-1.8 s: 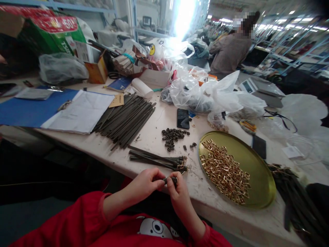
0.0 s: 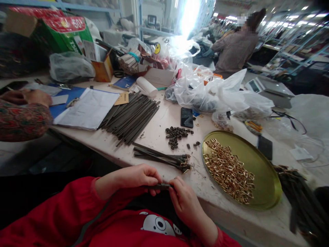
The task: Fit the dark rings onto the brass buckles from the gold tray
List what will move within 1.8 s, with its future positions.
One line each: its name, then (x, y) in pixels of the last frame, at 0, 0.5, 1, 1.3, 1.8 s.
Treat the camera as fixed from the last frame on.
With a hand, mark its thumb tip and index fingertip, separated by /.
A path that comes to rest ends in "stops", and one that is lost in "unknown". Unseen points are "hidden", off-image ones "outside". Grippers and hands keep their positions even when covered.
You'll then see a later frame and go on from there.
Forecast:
dark leather strap with buckle: (154, 187) (143, 199) (132, 205) (153, 188) (165, 177)
left hand: (162, 184)/(162, 188) (161, 187)/(162, 191) (167, 186)/(162, 193) (162, 189)/(160, 198) (166, 177)/(163, 180)
right hand: (171, 187)/(169, 192) (168, 192)/(165, 197) (169, 189)/(168, 197) (169, 190)/(163, 182) (169, 184)/(166, 174)

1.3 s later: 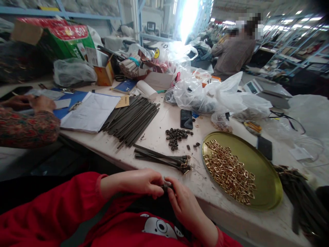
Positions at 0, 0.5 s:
dark leather strap with buckle: (154, 188) (166, 178)
left hand: (163, 189)/(161, 198) (167, 178)/(164, 181)
right hand: (169, 190)/(164, 182) (169, 185)/(166, 175)

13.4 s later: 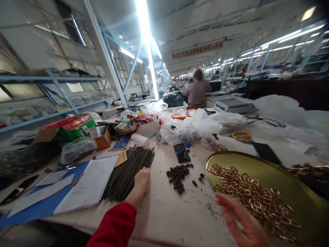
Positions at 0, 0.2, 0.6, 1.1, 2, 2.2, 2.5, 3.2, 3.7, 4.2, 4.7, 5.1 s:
dark slotted leather strap: hidden hidden (151, 165) (173, 204) (177, 217) (183, 229) (185, 231) (177, 238) (187, 234) (187, 241) (196, 235) (199, 226)
small dark ring: hidden hidden hidden (204, 189) (188, 222) (194, 233) (198, 233) (207, 227) (208, 224) (205, 231) (200, 233) (199, 227)
left hand: (151, 173)/(149, 172) (152, 174)/(149, 172) (153, 168)/(151, 169) (169, 206)/(172, 208) (187, 219)/(187, 225) (191, 231)/(190, 238) (189, 231)/(192, 238) (182, 235)/(190, 226) (184, 231)/(188, 246) (182, 245)/outside (194, 239)/outside (194, 223)/(194, 207)

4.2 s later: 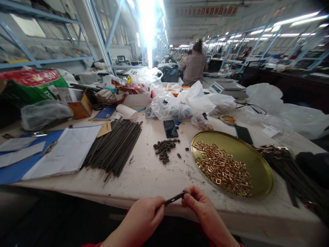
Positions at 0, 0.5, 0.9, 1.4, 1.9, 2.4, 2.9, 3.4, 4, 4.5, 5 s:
dark slotted leather strap: (167, 202) (176, 197) (179, 190) (172, 185) (168, 190) (160, 189) (163, 187) (165, 188) (166, 193) (163, 198) (162, 196)
small dark ring: (184, 194) (179, 195) (179, 191) (172, 185) hidden hidden hidden hidden hidden hidden hidden
brass buckle: hidden hidden hidden hidden (204, 159) (172, 189) (173, 187) (176, 189) (182, 185) (171, 195) (169, 195)
left hand: (162, 205)/(166, 214) (173, 200)/(175, 209) (175, 188)/(176, 176) (174, 185)/(176, 177) (169, 192)/(171, 200) (170, 187)/(169, 192) (171, 187)/(169, 191) (171, 190)/(167, 195) (164, 194)/(167, 200) (171, 200)/(172, 202) (170, 196)/(166, 203)
right hand: (184, 194)/(188, 200) (179, 199)/(180, 196) (180, 188)/(179, 189) (191, 173)/(188, 176) (206, 161)/(205, 162) (170, 189)/(171, 191) (172, 189)/(174, 191) (173, 191)/(173, 190) (183, 186)/(183, 179) (172, 191)/(171, 194) (172, 195)/(170, 194)

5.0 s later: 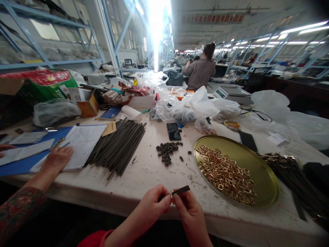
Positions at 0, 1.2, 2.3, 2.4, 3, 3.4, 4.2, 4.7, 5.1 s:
dark slotted leather strap: (164, 197) (165, 197) (164, 197) (164, 196) (167, 196) (165, 202) (162, 207) (165, 216) (169, 216)
brass buckle: (172, 196) (172, 197) (171, 194) (172, 193) (173, 194) (173, 199) (168, 203) (172, 210) (175, 208)
left hand: (173, 197)/(168, 203) (171, 198)/(173, 202) (172, 197)/(172, 199) (172, 196)/(172, 201) (172, 196)/(173, 205) (174, 202)/(173, 205) (173, 206)/(166, 216) (171, 217)/(169, 226) (172, 219)/(173, 225)
right hand: (174, 197)/(172, 195) (174, 199)/(174, 200) (176, 200)/(172, 190) (176, 200)/(172, 191) (177, 200)/(174, 193) (176, 204)/(170, 193) (177, 214)/(171, 205) (175, 217)/(175, 220) (177, 212)/(176, 212)

